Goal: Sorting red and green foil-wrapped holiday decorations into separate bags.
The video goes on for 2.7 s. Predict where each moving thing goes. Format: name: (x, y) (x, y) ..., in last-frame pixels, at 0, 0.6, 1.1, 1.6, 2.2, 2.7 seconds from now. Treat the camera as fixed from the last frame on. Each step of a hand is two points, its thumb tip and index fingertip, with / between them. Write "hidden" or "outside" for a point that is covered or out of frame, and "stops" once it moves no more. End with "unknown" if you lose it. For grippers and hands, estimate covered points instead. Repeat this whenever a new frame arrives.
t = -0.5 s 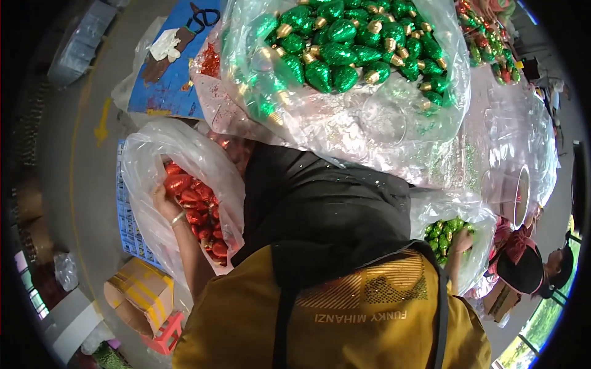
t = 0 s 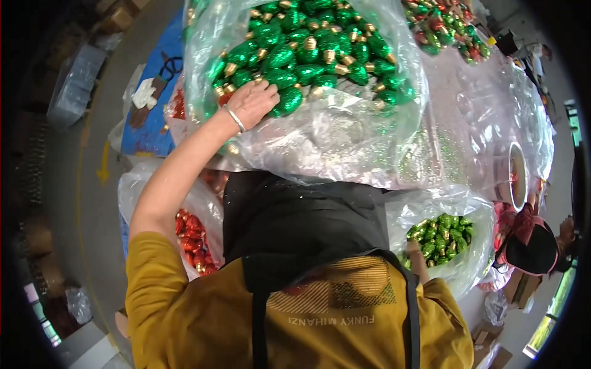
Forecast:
red glitter bulb ornament: (225, 98) (273, 104) (332, 116) (328, 122) (324, 129) (313, 130)
dark green glitter bulb ornament: (288, 100) (327, 57) (347, 111) (329, 123) (339, 148) (339, 148)
lime green glitter bulb ornament: hidden (445, 161) (376, 118) (356, 123) (346, 124) hidden
left hand: (262, 103)/(273, 93) (350, 76)/(330, 31) (355, 129)/(368, 98) (345, 136)/(341, 102) (316, 142)/(318, 132) (306, 134)/(311, 130)
right hand: (408, 256)/(411, 256) (425, 166)/(470, 154) (369, 130)/(380, 103) (361, 135)/(370, 115) (354, 118)/(348, 111) (334, 158)/(326, 156)

